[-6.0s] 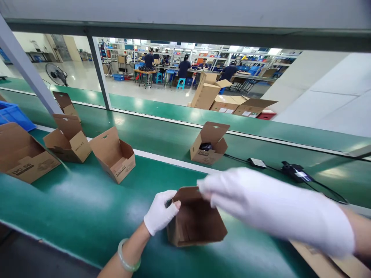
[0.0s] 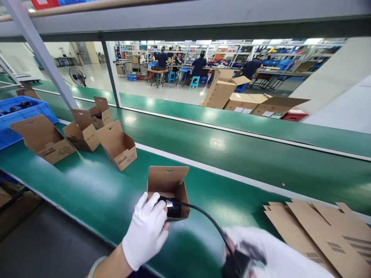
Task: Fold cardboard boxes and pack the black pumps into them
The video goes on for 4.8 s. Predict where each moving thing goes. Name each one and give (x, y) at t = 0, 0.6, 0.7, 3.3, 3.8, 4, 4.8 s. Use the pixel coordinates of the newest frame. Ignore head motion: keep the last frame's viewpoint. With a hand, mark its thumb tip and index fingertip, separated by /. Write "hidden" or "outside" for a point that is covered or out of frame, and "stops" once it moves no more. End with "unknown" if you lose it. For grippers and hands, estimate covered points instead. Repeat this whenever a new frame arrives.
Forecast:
brown cardboard pump box: (169, 192) (169, 189) (169, 189) (183, 126) stops
black pump with cable: (169, 207) (170, 202) (169, 203) (183, 128) stops
brown cardboard pump box: (342, 236) (342, 236) (342, 236) outside outside outside (242, 241)
left hand: (166, 222)/(169, 213) (162, 217)/(168, 215) (163, 219)/(169, 216) (178, 148)/(168, 140) (155, 170)/(150, 162) (158, 173)/(153, 164) (204, 182)/(191, 175)

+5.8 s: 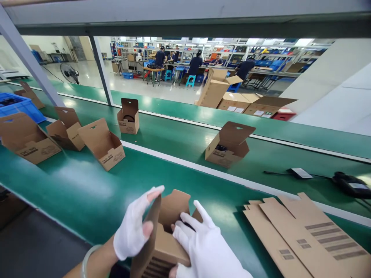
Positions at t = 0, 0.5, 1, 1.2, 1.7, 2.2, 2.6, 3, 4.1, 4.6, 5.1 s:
brown cardboard pump box: (163, 236) (177, 235) (178, 239) (180, 243) (176, 241) (162, 196) (163, 195) (153, 165) stops
black pump with cable: (351, 185) (351, 185) (351, 185) (351, 185) (351, 185) (351, 185) (351, 185) (351, 185) hidden (129, 197) (129, 225)
left hand: (153, 224)/(158, 190) (156, 276)/(176, 236) (166, 277)/(161, 196) outside/(167, 204) (161, 253)/(167, 195) unknown
right hand: (165, 264)/(172, 236) (209, 234)/(198, 212) (191, 225)/(173, 214) (197, 233)/(175, 215) (179, 226)/(170, 207) (184, 235)/(169, 227) (186, 186)/(177, 183) (207, 151)/(206, 147) unknown

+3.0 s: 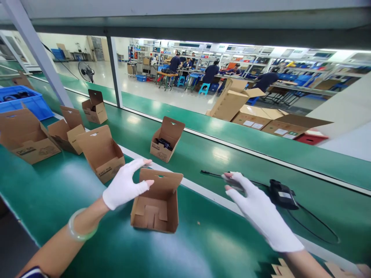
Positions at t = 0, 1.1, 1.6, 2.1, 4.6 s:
brown cardboard pump box: (157, 202) (157, 202) (157, 202) (157, 202) (134, 215)
black pump with cable: (283, 195) hidden outside outside (130, 231)
left hand: (153, 179)/(154, 165) (170, 209)/(169, 183) outside/(147, 218) outside (110, 224)/(110, 202)

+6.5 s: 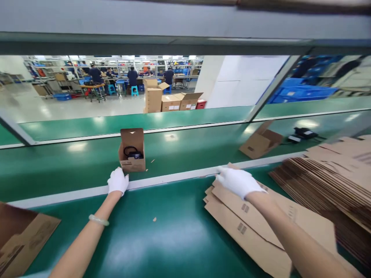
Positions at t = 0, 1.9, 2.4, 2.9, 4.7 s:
brown cardboard pump box: (132, 152) (76, 170) stops
brown cardboard pump box: (275, 215) hidden (154, 254) outside outside

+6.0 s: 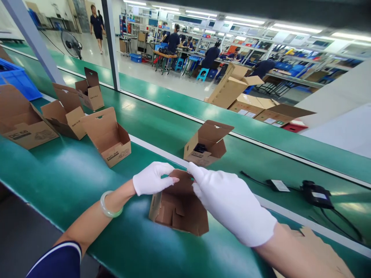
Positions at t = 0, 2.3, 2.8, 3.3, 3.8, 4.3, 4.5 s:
brown cardboard pump box: (180, 205) (163, 173) (163, 173) (163, 173) (163, 173) (163, 173) (169, 175)
black pump with cable: (317, 195) (255, 164) (230, 222) (160, 236) (162, 249) (163, 172) (164, 183)
left hand: (179, 178)/(166, 184) (145, 174)/(149, 156) (258, 273)/(241, 212) (179, 254)/(174, 208) outside/(179, 237) (149, 186)/(140, 161) (147, 186)/(145, 166)
right hand: (205, 178)/(194, 173) (248, 166)/(245, 173) unknown

